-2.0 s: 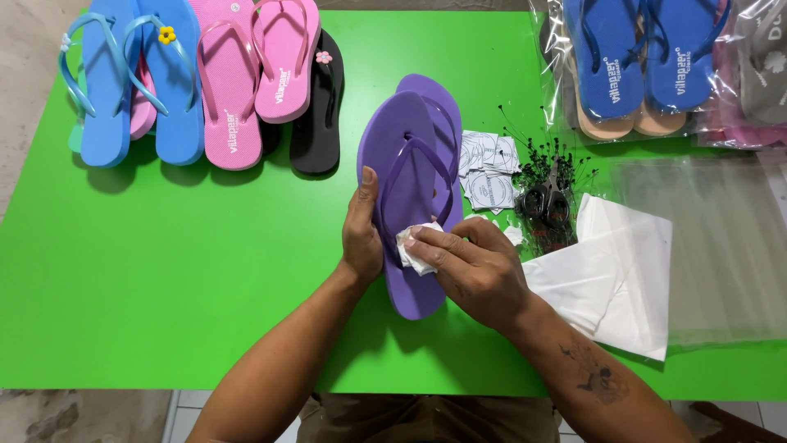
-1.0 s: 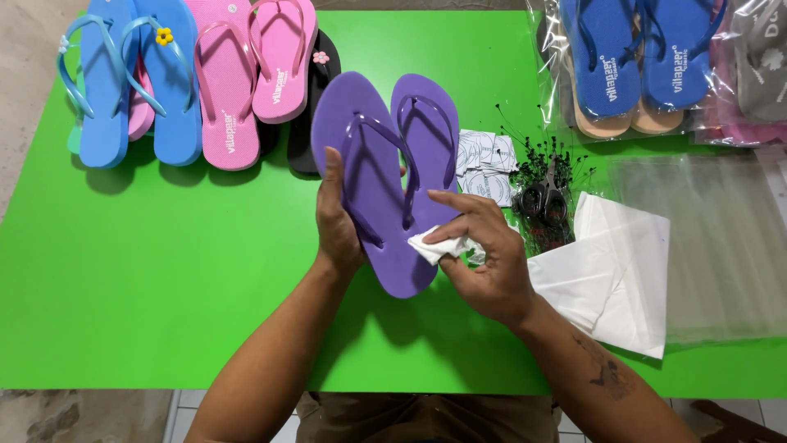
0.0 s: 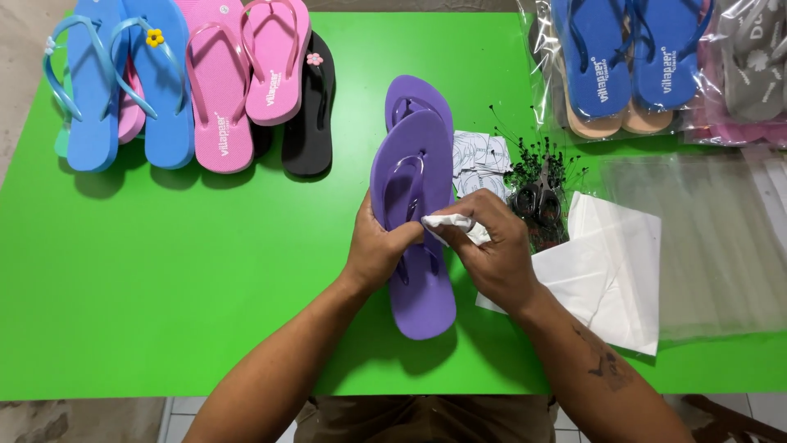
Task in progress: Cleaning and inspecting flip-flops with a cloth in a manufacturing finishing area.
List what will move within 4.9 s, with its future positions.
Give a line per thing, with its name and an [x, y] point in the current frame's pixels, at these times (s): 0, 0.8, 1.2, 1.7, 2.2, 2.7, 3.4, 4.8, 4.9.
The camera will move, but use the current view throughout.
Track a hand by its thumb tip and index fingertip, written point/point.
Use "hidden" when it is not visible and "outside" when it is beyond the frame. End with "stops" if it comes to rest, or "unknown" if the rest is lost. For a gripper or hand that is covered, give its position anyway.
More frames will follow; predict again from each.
purple flip-flop: [416, 221] [431, 238] [425, 228] [425, 228] [409, 211] [374, 187] [357, 183] [388, 185] [391, 187]
white wiping cloth: [455, 228] [483, 197] [467, 208] [476, 199] [455, 219] [441, 233] [407, 246] [426, 270] [423, 270]
left hand: [420, 233]/[415, 195] [448, 258]/[444, 216] [445, 245]/[438, 216] [435, 241]/[432, 220] [416, 225]/[406, 205] [382, 199]/[366, 185] [390, 183]/[369, 173] [361, 164]/[353, 141] [364, 165]/[358, 141]
right hand: [434, 221]/[437, 216] [468, 190]/[483, 190] [450, 200]/[469, 200] [459, 193]/[478, 196] [433, 215]/[453, 216] [420, 231]/[437, 230] [420, 243]/[399, 232] [403, 289]/[418, 278] [400, 287]/[417, 276]

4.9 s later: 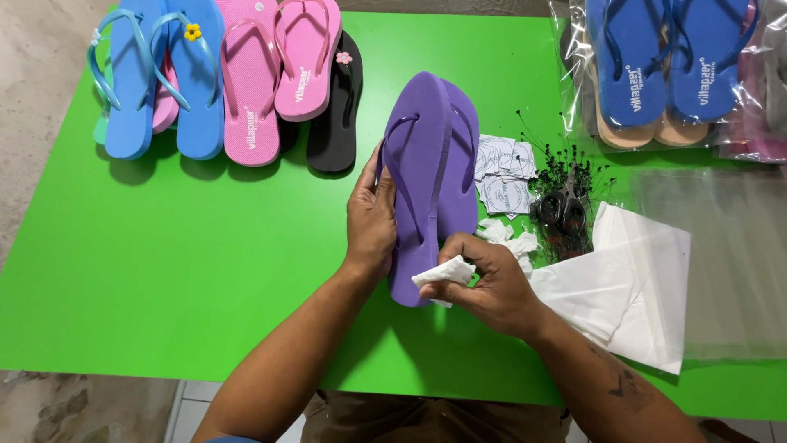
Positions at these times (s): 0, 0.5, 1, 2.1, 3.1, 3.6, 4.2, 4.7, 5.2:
purple flip-flop: [416, 188] [452, 221] [466, 237] [463, 241] [461, 215] [433, 190] [382, 166] [394, 157] [418, 165]
white wiping cloth: [445, 273] [484, 238] [550, 215] [570, 205] [547, 201] [468, 244] [454, 267] [531, 213] [555, 193]
left hand: [390, 166]/[385, 142] [432, 189]/[435, 165] [458, 203]/[468, 174] [457, 206]/[471, 177] [454, 206]/[450, 167] [420, 176]/[411, 152] [364, 157]/[348, 148] [307, 145]/[363, 141] [337, 147]/[368, 167]
right hand: [422, 289]/[439, 279] [461, 235]/[482, 237] [535, 204]/[548, 214] [555, 188]/[567, 204] [543, 181]/[543, 194] [452, 229]/[461, 241] [430, 261]/[445, 263] [505, 200]/[525, 210] [557, 176]/[552, 189]

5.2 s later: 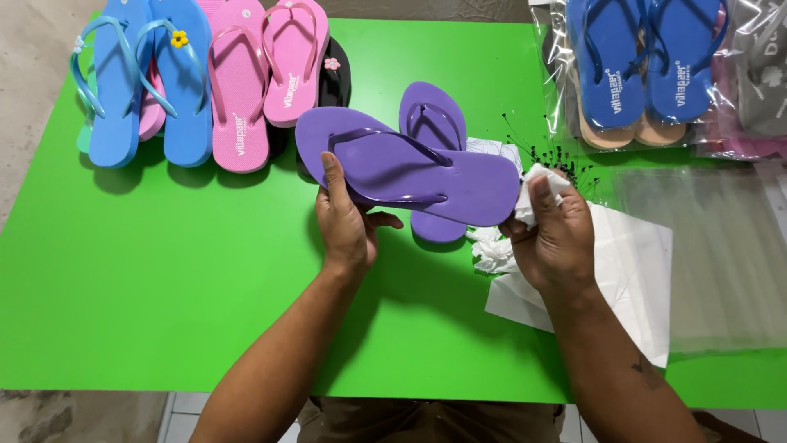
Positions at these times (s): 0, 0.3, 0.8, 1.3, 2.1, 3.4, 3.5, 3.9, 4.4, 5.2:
purple flip-flop: [406, 169] [422, 170] [440, 174] [452, 182] [488, 171] [471, 132] [480, 133] [497, 147] [448, 181] [402, 151]
white wiping cloth: [540, 193] [558, 189] [582, 180] [591, 171] [577, 172] [517, 201] [524, 197] [582, 181] [584, 191] [581, 191]
left hand: [325, 153]/[357, 172] [360, 158]/[363, 173] [375, 159]/[374, 167] [365, 152]/[363, 139] [413, 181]/[419, 188] [409, 187]/[405, 165] [412, 188]/[408, 164] [418, 187]/[422, 162] [355, 148]/[354, 142] [368, 167]/[360, 152]
right hand: [541, 177]/[537, 190] [558, 168]/[552, 180] [582, 157]/[580, 168] [571, 154]/[590, 170] [577, 156]/[576, 169] [509, 188]/[517, 198] [516, 183]/[524, 192] [554, 179]/[573, 169] [527, 186]/[542, 207] [593, 180]/[578, 181]

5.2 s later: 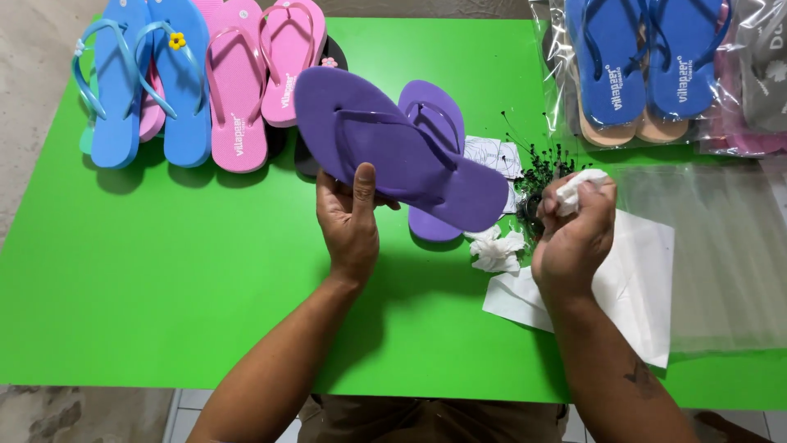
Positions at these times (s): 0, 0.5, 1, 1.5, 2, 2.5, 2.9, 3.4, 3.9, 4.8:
purple flip-flop: [396, 153] [451, 197] [404, 186] [438, 220] [399, 203] [408, 211] [358, 210] [351, 206] stops
purple flip-flop: [435, 141] [435, 141] [435, 141] [435, 141] [435, 141] [435, 141] [435, 141] [434, 169] [426, 128] [422, 230]
white wiping cloth: [578, 191] [485, 217] [521, 209] [507, 213] [482, 231] [495, 223] [479, 225] [475, 226] [495, 228] [501, 191]
left hand: [364, 169]/[356, 154] [434, 211]/[420, 205] [362, 162]/[356, 137] [405, 183]/[404, 157] [373, 163]/[357, 131] [387, 173]/[371, 143] [334, 154]/[303, 125] [432, 220]/[408, 204] [414, 185]/[395, 158] [426, 207]/[423, 173]
right hand: [590, 180]/[575, 180] [477, 210]/[484, 207] [528, 201]/[515, 200] [493, 190]/[484, 210] [449, 216]/[459, 216] [471, 200]/[469, 217] [442, 227]/[472, 209] [442, 222]/[469, 208] [462, 211]/[483, 186] [493, 209]/[503, 164]

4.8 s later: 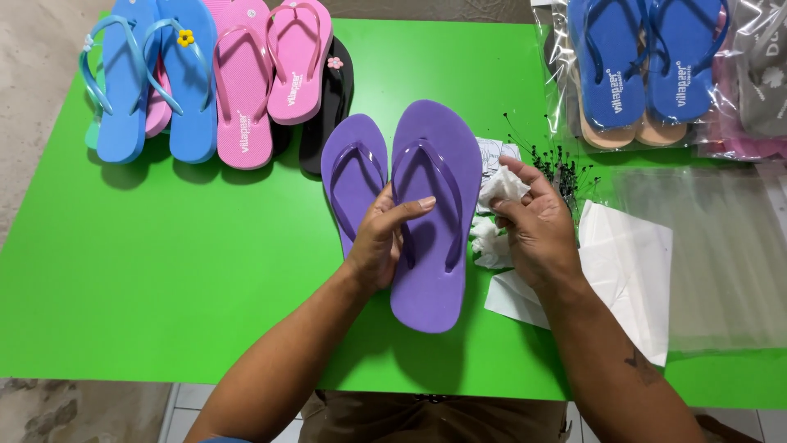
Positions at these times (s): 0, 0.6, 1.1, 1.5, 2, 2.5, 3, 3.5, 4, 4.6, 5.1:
purple flip-flop: [434, 215] [444, 227] [449, 244] [458, 269] [453, 258] [444, 245] [412, 220] [435, 240] [444, 249] [436, 253] [424, 243]
white wiping cloth: [503, 188] [510, 202] [525, 196] [509, 204] [518, 204] [499, 214] [477, 235] [481, 235] [526, 205] [487, 230] [464, 258]
left hand: [431, 201]/[427, 169] [436, 190]/[463, 192] [466, 219]/[459, 216] [480, 255]/[484, 243] [461, 231]/[467, 219] [453, 214]/[451, 209] [415, 179]/[404, 189] [449, 209]/[437, 198] [452, 221]/[450, 210] [424, 197]/[465, 201] [392, 176]/[430, 177]
right hand: [496, 205]/[505, 162] [485, 193]/[498, 189] [503, 190]/[530, 170] [486, 206]/[509, 190] [502, 193]/[518, 183] [483, 203]/[486, 205] [456, 228]/[467, 217] [465, 225]/[472, 224] [513, 192]/[519, 187] [490, 224]/[470, 208] [470, 254]/[446, 244]

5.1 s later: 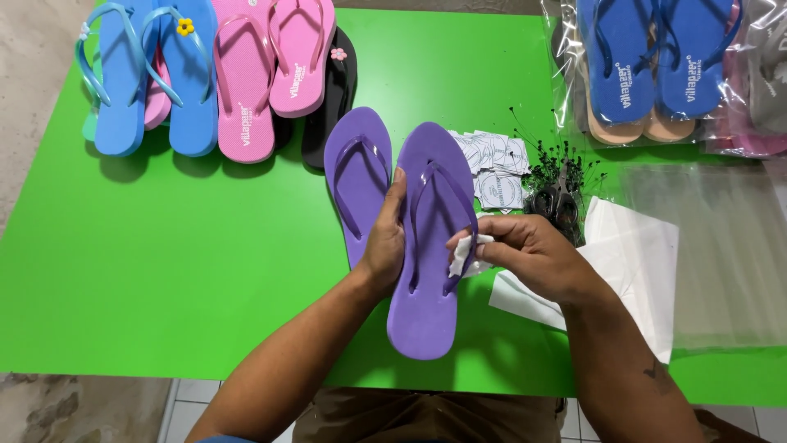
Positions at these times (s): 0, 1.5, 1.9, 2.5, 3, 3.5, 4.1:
purple flip-flop: [430, 240] [452, 242] [437, 235] [460, 248] [467, 266] [456, 250] [442, 234]
white wiping cloth: [470, 255] [491, 215] [467, 248] [554, 192] [566, 181] [547, 188] [529, 191]
left hand: [396, 171]/[435, 172] [443, 213]/[442, 157] [425, 194]/[423, 155] [465, 221]/[475, 190] [472, 243]/[486, 242] [460, 226]/[469, 220] [424, 184]/[456, 176]
right hand: [476, 251]/[451, 241] [499, 214]/[494, 203] [470, 247]/[456, 230] [540, 186]/[557, 169] [542, 167]/[559, 170] [522, 173]/[544, 180] [509, 179]/[522, 177]

